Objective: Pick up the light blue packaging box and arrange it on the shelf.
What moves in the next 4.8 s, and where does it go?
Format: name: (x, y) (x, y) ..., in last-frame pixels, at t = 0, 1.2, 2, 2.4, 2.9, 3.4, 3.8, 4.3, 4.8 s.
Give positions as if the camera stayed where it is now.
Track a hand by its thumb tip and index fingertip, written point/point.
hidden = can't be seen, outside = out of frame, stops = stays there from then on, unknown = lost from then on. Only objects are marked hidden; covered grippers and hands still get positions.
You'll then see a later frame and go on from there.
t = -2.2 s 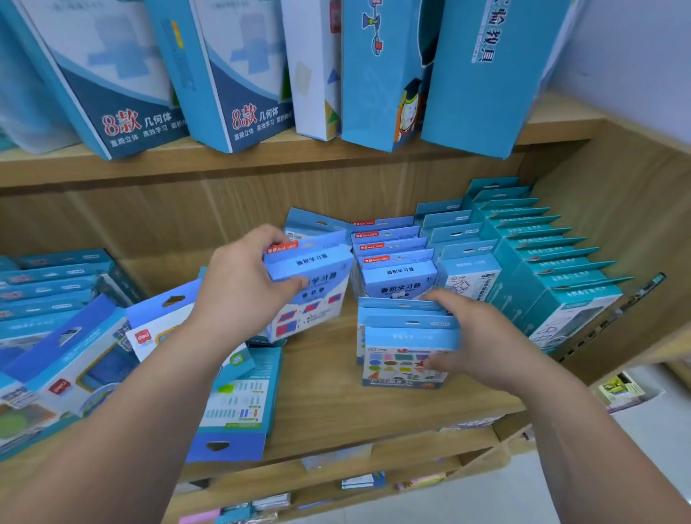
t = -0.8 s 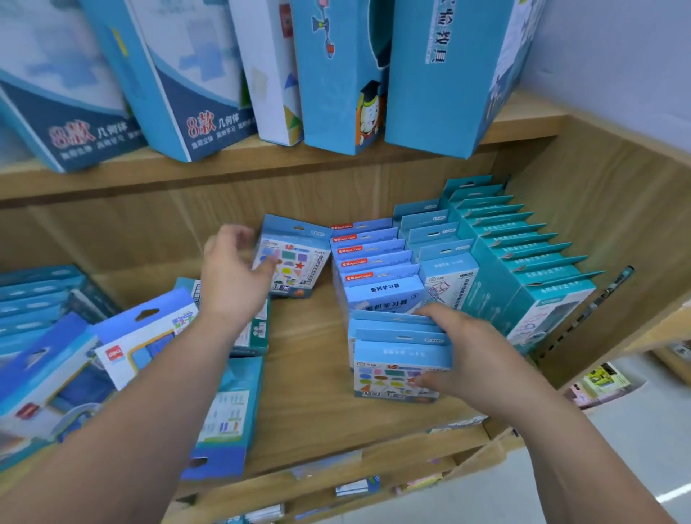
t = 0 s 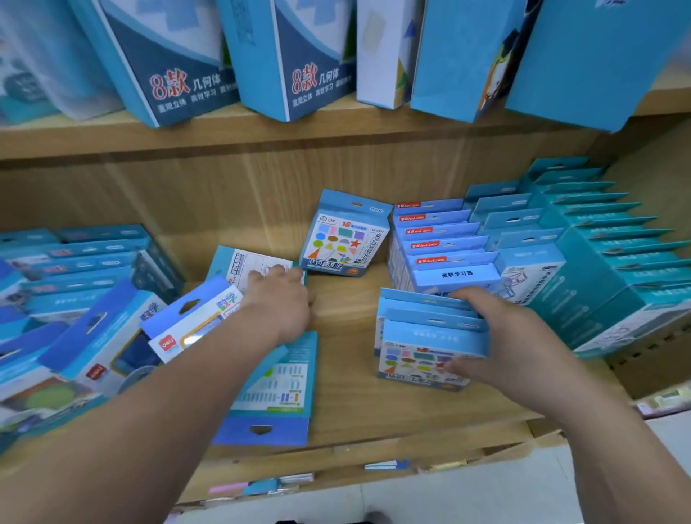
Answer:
bunch of light blue boxes with colorful shapes: (428, 341) (412, 338) (360, 324) (349, 298) (358, 281) (366, 280) (365, 278) (365, 266) (365, 262)
light blue box with colorful shapes: (344, 234) (360, 244) (358, 209) stops
teal and white box with line diagrams: (246, 270) (234, 277) stops
left hand: (310, 305)/(306, 299) (340, 226)/(324, 228) (320, 254)/(318, 265) (335, 317)/(323, 263) (342, 292)/(316, 225) (324, 235)/(322, 229) (352, 289)/(336, 262) (347, 265)/(328, 251) (247, 292)/(237, 282)
right hand: (444, 371)/(442, 304) (428, 361)/(428, 296) (389, 352)/(387, 289) (371, 312)/(366, 252) (381, 295)/(387, 256) (394, 294)/(399, 265) (391, 291)/(398, 259) (389, 265)/(401, 228) (384, 274)/(401, 227)

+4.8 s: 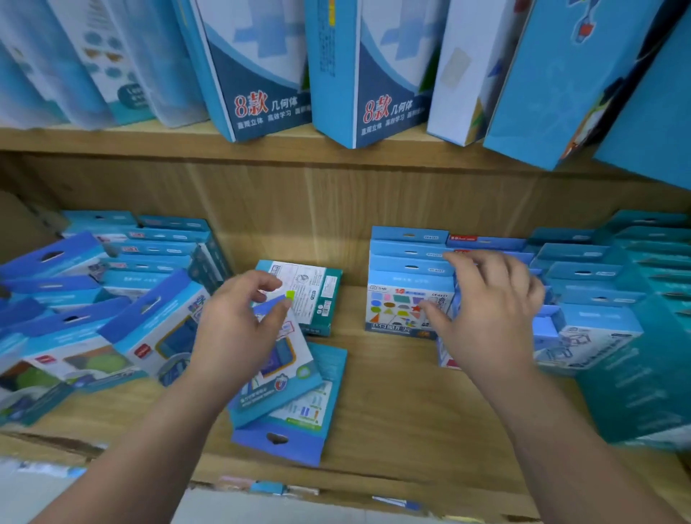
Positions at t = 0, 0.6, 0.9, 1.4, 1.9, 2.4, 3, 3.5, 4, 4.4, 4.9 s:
teal and white box with line diagrams: (302, 294) (302, 294) (302, 294) (268, 284) (275, 284) (325, 291) (303, 292) (180, 305) (80, 218) outside (59, 217)
blue hang-tab box with blue window: (275, 362) (259, 361) (251, 360) (216, 336) (213, 330) (290, 347) (323, 371) stops
left hand: (287, 301)/(279, 290) (245, 382)/(224, 351) (227, 371)/(215, 335) (192, 346)/(165, 300) (181, 345)/(142, 294) (250, 344)/(234, 300) (254, 315)/(255, 289) (134, 316)/(131, 285) (66, 275)/(29, 226) (63, 310)/(60, 255) (57, 302)/(55, 254)
right hand: (425, 307)/(451, 261) (286, 361)/(286, 332) (307, 336)/(308, 313) (282, 336)/(286, 277) (305, 322)/(313, 300) (371, 307)/(369, 299) (348, 294)/(344, 293) (203, 292)/(197, 267) (116, 231)/(110, 201) (11, 197)/(6, 161) (55, 210)/(68, 183)

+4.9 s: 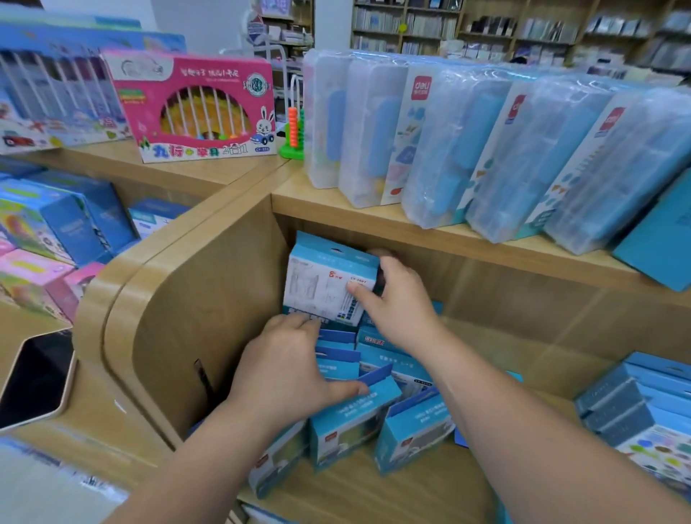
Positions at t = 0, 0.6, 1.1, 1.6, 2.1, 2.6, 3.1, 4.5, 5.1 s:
teal and white box with line diagrams: (328, 282) (325, 301) (326, 297) (308, 296) stops
blue hang-tab box with blue window: (544, 499) (544, 499) (544, 499) (544, 499) (543, 484) (550, 503) outside (564, 485) (589, 499)
blue hang-tab box with blue window: outside outside outside outside outside outside outside (572, 474) (640, 464)
left hand: (373, 387)/(334, 322) (374, 376)/(328, 298) (381, 359)/(337, 301) (405, 341)/(380, 297) (557, 485)/(558, 451) (550, 502)/(533, 487) outside/(561, 507) (585, 471)/(582, 445) outside/(600, 441)
right hand: (350, 281)/(358, 256) (349, 295)/(356, 291) (362, 283)/(371, 291) (495, 350)/(495, 351) outside/(557, 436) outside/(626, 479) outside outside/(651, 492) outside

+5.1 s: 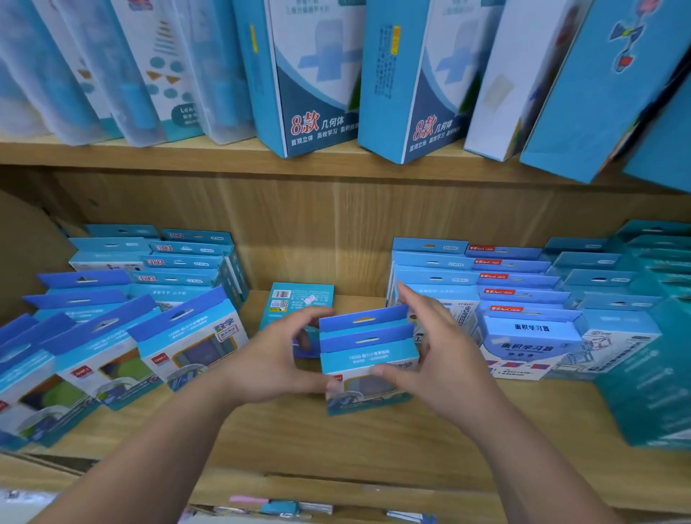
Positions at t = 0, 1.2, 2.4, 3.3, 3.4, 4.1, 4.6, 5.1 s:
blue hang-tab box with blue window: (369, 371) (387, 367) (348, 292) (359, 291) (359, 288) (342, 274) stops
blue hang-tab box with blue window: (364, 326) (382, 321) (350, 249) (362, 246) (363, 245) (350, 242) stops
blue hang-tab box with green disc: (297, 308) (277, 353) (264, 334) (264, 334) (264, 334) (264, 334) (206, 347) (236, 339)
left hand: (339, 382)/(339, 317) (267, 306)/(251, 323) (331, 297)/(297, 280) (342, 299)/(319, 267) (339, 290)/(320, 266) (269, 274)/(255, 267) (152, 347)/(138, 323) (181, 362)/(168, 334)
right hand: (372, 372)/(398, 285) (391, 374)/(397, 309) (355, 291)/(374, 244) (402, 307)/(422, 250) (404, 309)/(422, 248) (351, 316)/(369, 258) (235, 353)/(242, 302) (285, 347)/(292, 321)

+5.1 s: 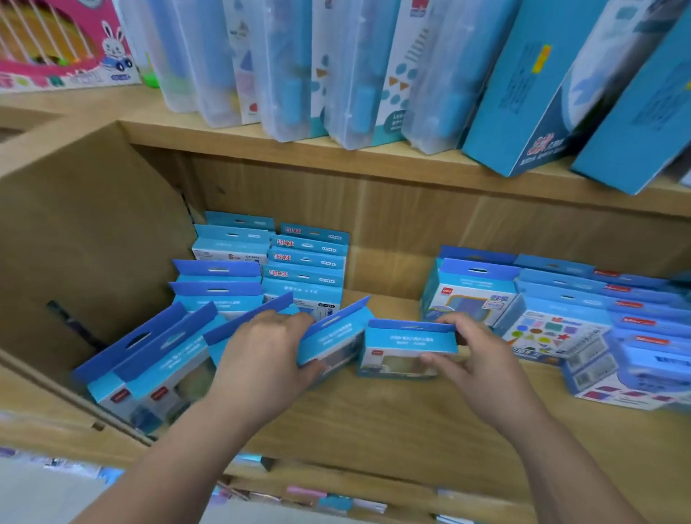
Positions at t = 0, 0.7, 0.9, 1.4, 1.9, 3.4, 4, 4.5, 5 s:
blue hang-tab box with green disc: (407, 349) (377, 289) (377, 280) (382, 255) stops
blue hang-tab box with blue window: (335, 338) (318, 357) (329, 361) (356, 352) (444, 329) (482, 309) stops
blue hang-tab box with green disc: (243, 330) (243, 330) (243, 330) (243, 330) (243, 330) (269, 345) (271, 357) (346, 362) (384, 324)
left hand: (331, 364)/(311, 333) (312, 364)/(305, 323) (321, 371)/(315, 334) (340, 364)/(335, 329) (424, 328)/(426, 292) (252, 348)/(226, 318) (240, 381)/(226, 351) (307, 374)/(305, 337) (348, 324)/(340, 275)
right hand: (423, 357)/(432, 331) (395, 289)/(415, 271) (395, 268)/(410, 252) (414, 276)/(425, 263) (474, 348)/(475, 325) (316, 344)/(316, 310) (282, 368)/(291, 334) (359, 370)/(372, 337) (394, 324)/(412, 296)

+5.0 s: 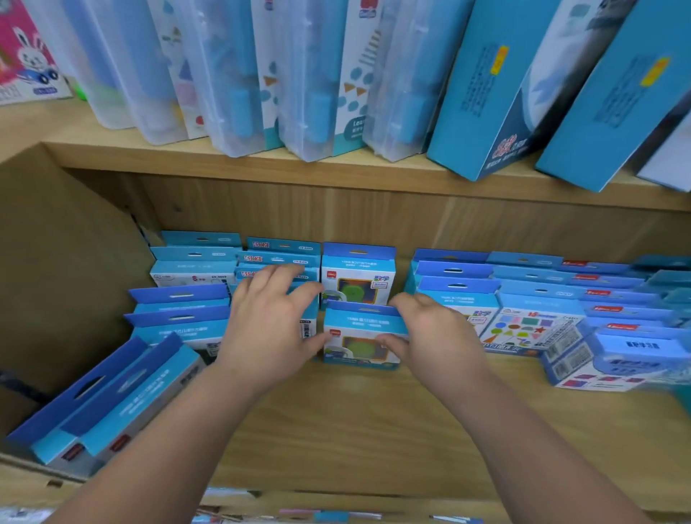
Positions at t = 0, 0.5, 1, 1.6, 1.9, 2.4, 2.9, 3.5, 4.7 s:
blue hang-tab box with green disc: (364, 335) (356, 302) (353, 292) (352, 282) stops
blue hang-tab box with green disc: (140, 398) (140, 398) (140, 398) (168, 391) (156, 397) (207, 418) (314, 390) (373, 335) (354, 300)
blue hang-tab box with blue window: (70, 411) (70, 411) (70, 411) (126, 352) (118, 359) (143, 385) (193, 399) (296, 390) (317, 378)
left hand: (327, 339)/(313, 288) (296, 329)/(300, 276) (301, 332)/(301, 285) (137, 406)/(129, 370) (134, 439)/(119, 379) (105, 419)/(107, 365) (161, 460)/(161, 399) (280, 403)/(286, 354) (293, 399)/(305, 349)
right hand: (374, 335)/(389, 304) (371, 308)/(392, 285) (370, 295)/(384, 262) (224, 363)/(226, 315) (183, 409)/(155, 350) (230, 421)/(227, 388) (333, 398)/(336, 368) (386, 332)/(396, 298) (343, 395)/(345, 332)

